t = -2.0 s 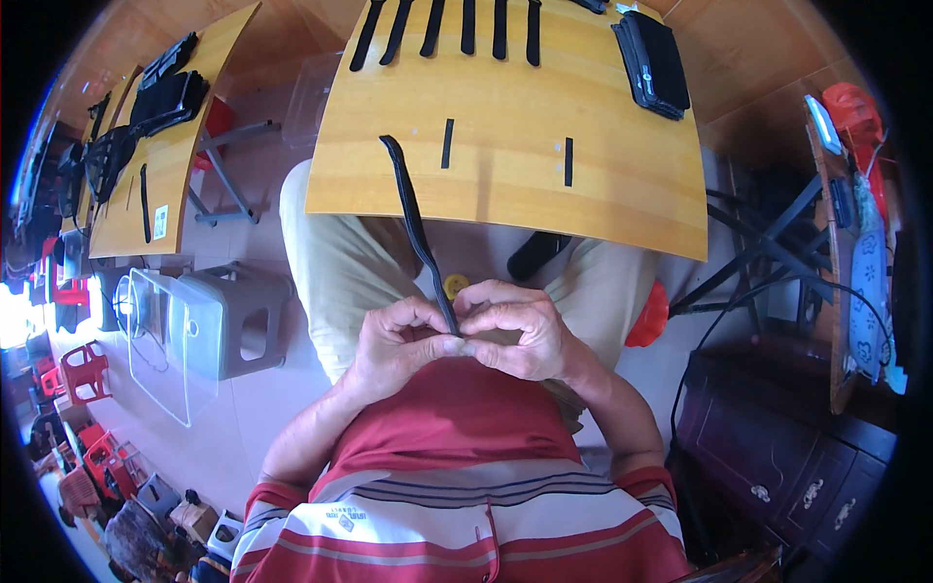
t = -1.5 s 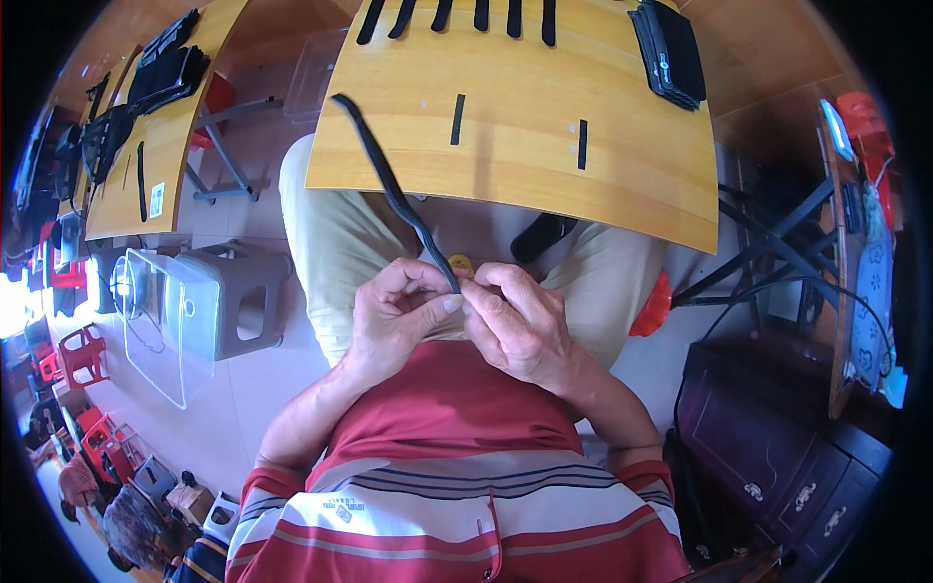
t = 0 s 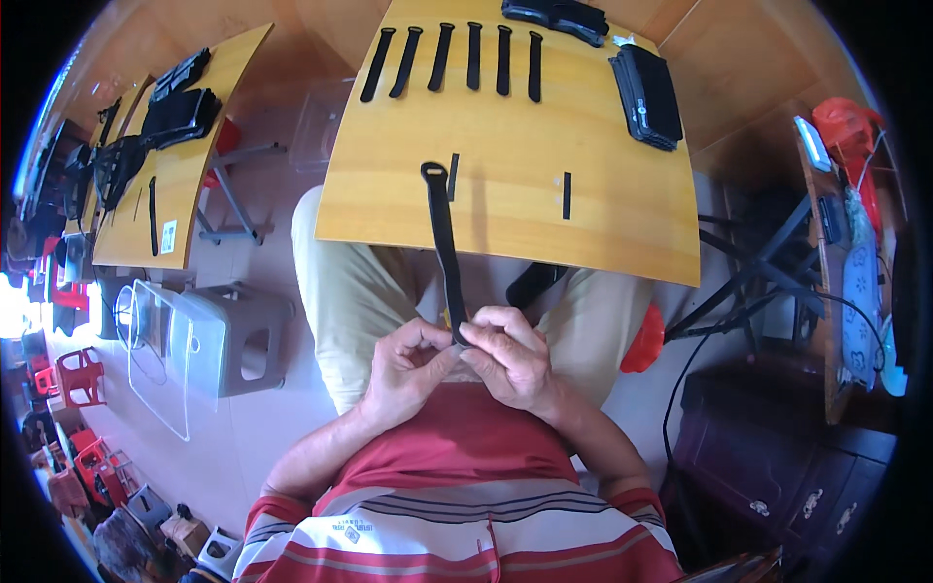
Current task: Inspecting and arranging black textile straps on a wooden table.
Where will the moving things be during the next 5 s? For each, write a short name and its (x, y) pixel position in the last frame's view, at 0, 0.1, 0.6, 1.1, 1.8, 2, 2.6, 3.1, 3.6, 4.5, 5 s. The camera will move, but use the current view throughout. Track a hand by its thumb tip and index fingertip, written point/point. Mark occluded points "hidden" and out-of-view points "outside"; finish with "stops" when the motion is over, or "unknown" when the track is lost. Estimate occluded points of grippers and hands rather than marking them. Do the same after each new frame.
black hook-and-loop strap bundle: (445, 251) (436, 252) (492, 281) (465, 308) (461, 289) (465, 285) (531, 171) (667, 168) (685, 169) (522, 125) (499, 122)
black hook-and-loop strap: hidden hidden (533, 278) (647, 40) (612, 100) (626, 94) (666, 93) (728, 265) (691, 323) (583, 259) (479, 213)
black fabric sheet: (653, 95) (653, 95) (653, 95) (653, 95) (642, 89) (605, 67) (602, 76) (659, 213) (605, 220) (646, 91) (658, 88)
left hand: (458, 351)/(451, 346) (454, 351)/(446, 345) (448, 389)/(445, 384) (433, 402)/(430, 394) (435, 381)/(432, 375) (437, 377)/(433, 373) (502, 256)/(515, 247) (668, 292)/(674, 237) (669, 266)/(680, 256) (494, 229)/(517, 227) (475, 192)/(506, 199)
right hand: (459, 356)/(467, 326) (460, 348)/(463, 328) (569, 227)/(569, 226) (682, 54)/(683, 58) (597, 127)/(596, 128) (673, 100)/(658, 102) (734, 112)/(718, 108) (737, 268)/(726, 254) (662, 303)/(645, 279) (652, 113)/(662, 94) (634, 129)/(647, 106)

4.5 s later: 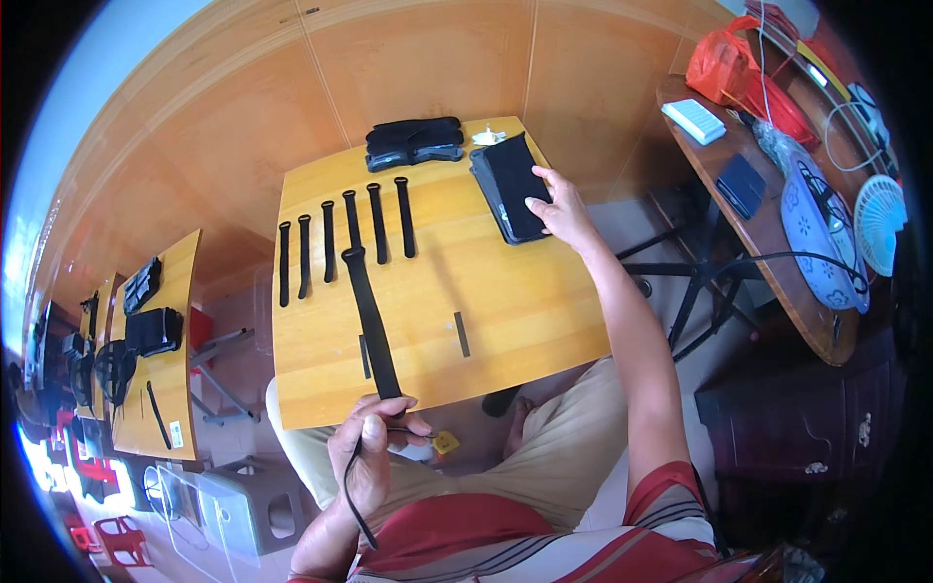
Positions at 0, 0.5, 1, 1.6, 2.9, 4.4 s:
black hook-and-loop strap bundle: (372, 324) (362, 321) (319, 326) (308, 337) (341, 353) (331, 446)
black hook-and-loop strap: (350, 474) (341, 455) (373, 395) (463, 273) (456, 217) (428, 216)
left hand: (369, 420)/(403, 400) (358, 389)/(393, 376) (345, 395)/(371, 358) (336, 406)/(352, 381) (374, 422)/(371, 410) (400, 504)/(389, 495)
right hand: (528, 202)/(533, 175) (499, 244)/(505, 212) (420, 371)/(421, 361) (449, 206)/(452, 214) (438, 180)/(445, 160) (405, 507)/(396, 490)

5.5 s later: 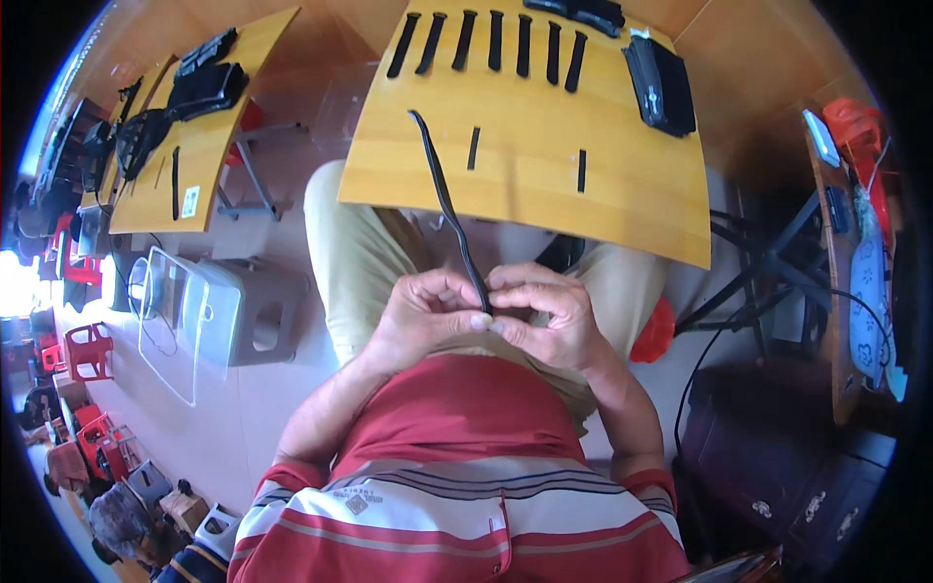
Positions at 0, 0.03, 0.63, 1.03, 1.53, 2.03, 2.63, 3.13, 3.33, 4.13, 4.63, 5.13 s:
black hook-and-loop strap bundle: (448, 211) (448, 211) (441, 220) (439, 222) (452, 219) (454, 226) (458, 214) (491, 221) (498, 221) (543, 237) stops
left hand: (479, 319)/(477, 302) (478, 318)/(478, 301) (470, 323)/(472, 307) (470, 323)/(470, 309) (475, 324)/(475, 313) (474, 321)/(472, 312) (475, 315)/(473, 307) (480, 319)/(472, 301) (480, 318)/(474, 300) (475, 323)/(471, 314) (486, 332)/(487, 308) (487, 328)/(490, 323)
right hand: (495, 324)/(496, 300) (495, 323)/(496, 299) (493, 324)/(489, 308) (490, 321)/(485, 312) (498, 324)/(491, 315) (496, 320)/(491, 313) (495, 313)/(498, 308) (494, 320)/(499, 311) (495, 319)/(500, 313) (489, 324)/(503, 324) (503, 331)/(508, 323) (509, 334)/(514, 330)

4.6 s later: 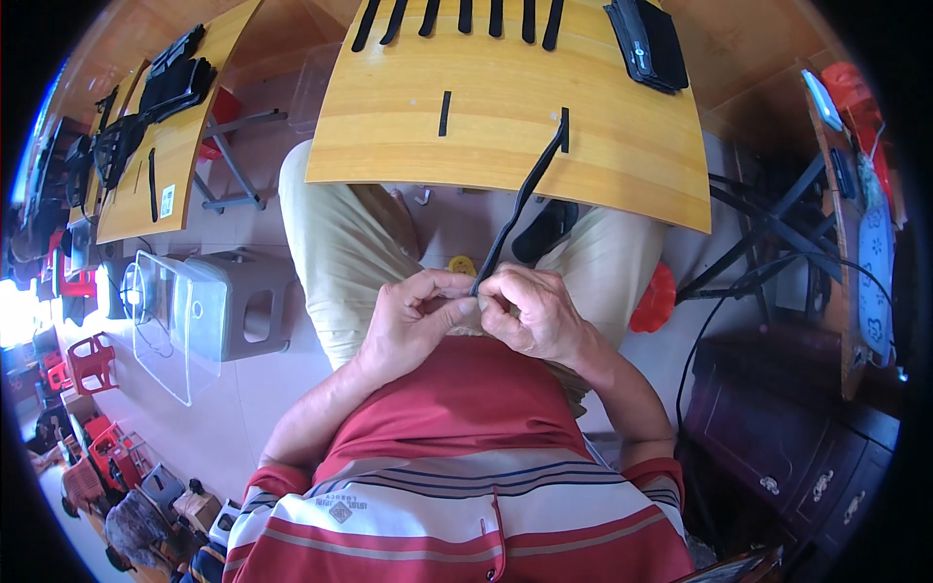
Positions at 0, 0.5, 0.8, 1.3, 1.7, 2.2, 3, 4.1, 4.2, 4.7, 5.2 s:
black hook-and-loop strap bundle: (522, 201) (520, 206) (504, 191) (480, 182) (485, 184) (477, 188) (296, 236) (260, 223) (262, 217) (321, 168) (311, 164)
black hook-and-loop strap: hidden hidden hidden hidden hidden hidden (760, 107) (351, 117) (345, 117) (350, 132) (350, 132)
left hand: (468, 308)/(467, 281) (468, 304)/(472, 298) (465, 296)/(468, 289) (468, 304)/(467, 297) (465, 314)/(462, 306) (467, 297)/(467, 291) (292, 329)/(300, 330) (295, 294)/(304, 294) (302, 290)/(310, 291) (357, 270)/(351, 267) (377, 257)/(373, 243)
right hand: (485, 305)/(490, 296) (493, 309)/(497, 304) (464, 313)/(489, 280) (484, 294)/(493, 286) (487, 292)/(499, 275) (477, 290)/(483, 271) (787, 117)/(771, 105) (360, 199)/(360, 175) (360, 209)/(357, 176) (357, 254)/(355, 240) (387, 250)/(386, 231)

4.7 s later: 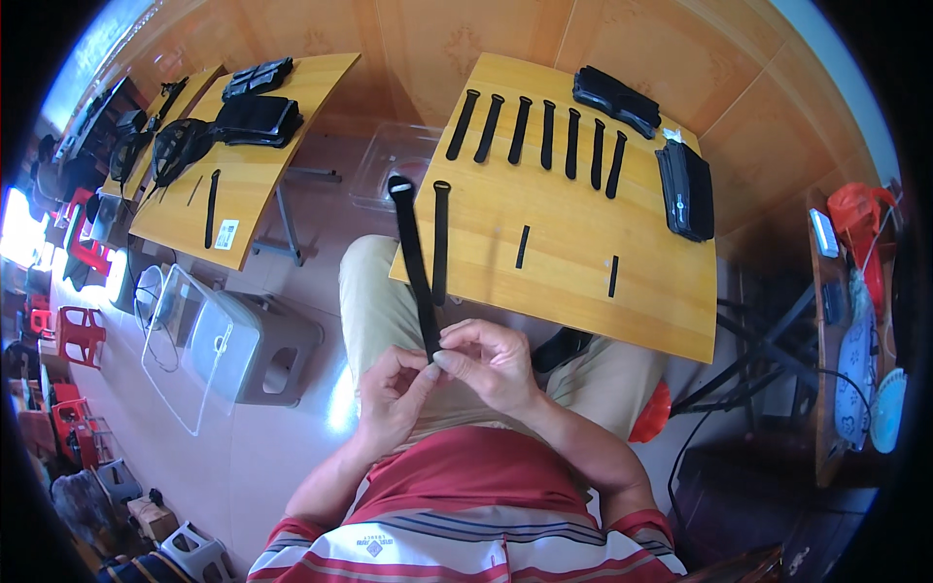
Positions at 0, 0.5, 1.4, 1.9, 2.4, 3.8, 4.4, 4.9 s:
black hook-and-loop strap bundle: (417, 271) (419, 271) (488, 275) (491, 274) (498, 268) (502, 276) (488, 276) (483, 281)
left hand: (430, 369)/(424, 365) (464, 367)/(460, 354) (491, 377)/(490, 368) (493, 371)/(493, 363) (496, 370)/(494, 362) (504, 368)/(498, 356) (506, 365)/(500, 353) (505, 368)/(497, 364)
right hand: (441, 358)/(439, 345) (474, 363)/(476, 347) (500, 381)/(505, 367) (506, 376)/(507, 364) (514, 374)/(510, 363) (521, 369)/(523, 358) stops

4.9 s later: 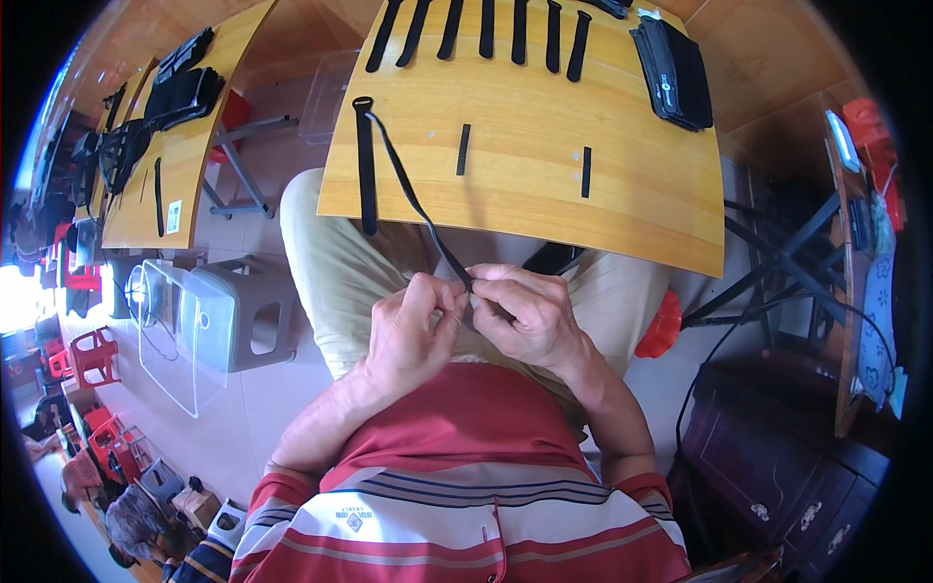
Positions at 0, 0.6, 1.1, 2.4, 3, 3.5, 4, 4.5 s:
black hook-and-loop strap bundle: (414, 201) (426, 200) (415, 211) (436, 217) (434, 220) (428, 230) (458, 220) (460, 219)
left hand: (459, 300)/(443, 299) (457, 305)/(442, 306) (464, 312)/(452, 311) (470, 320)/(460, 328) (470, 324)/(459, 329) (473, 328)/(463, 338) (471, 318)/(446, 322) (471, 316)/(447, 314)
right hand: (481, 296)/(479, 285) (485, 300)/(481, 287) (486, 305)/(485, 292) (492, 315)/(488, 306) (497, 314)/(493, 305) (491, 317)/(489, 310) (496, 314)/(494, 304) (495, 315)/(493, 303)

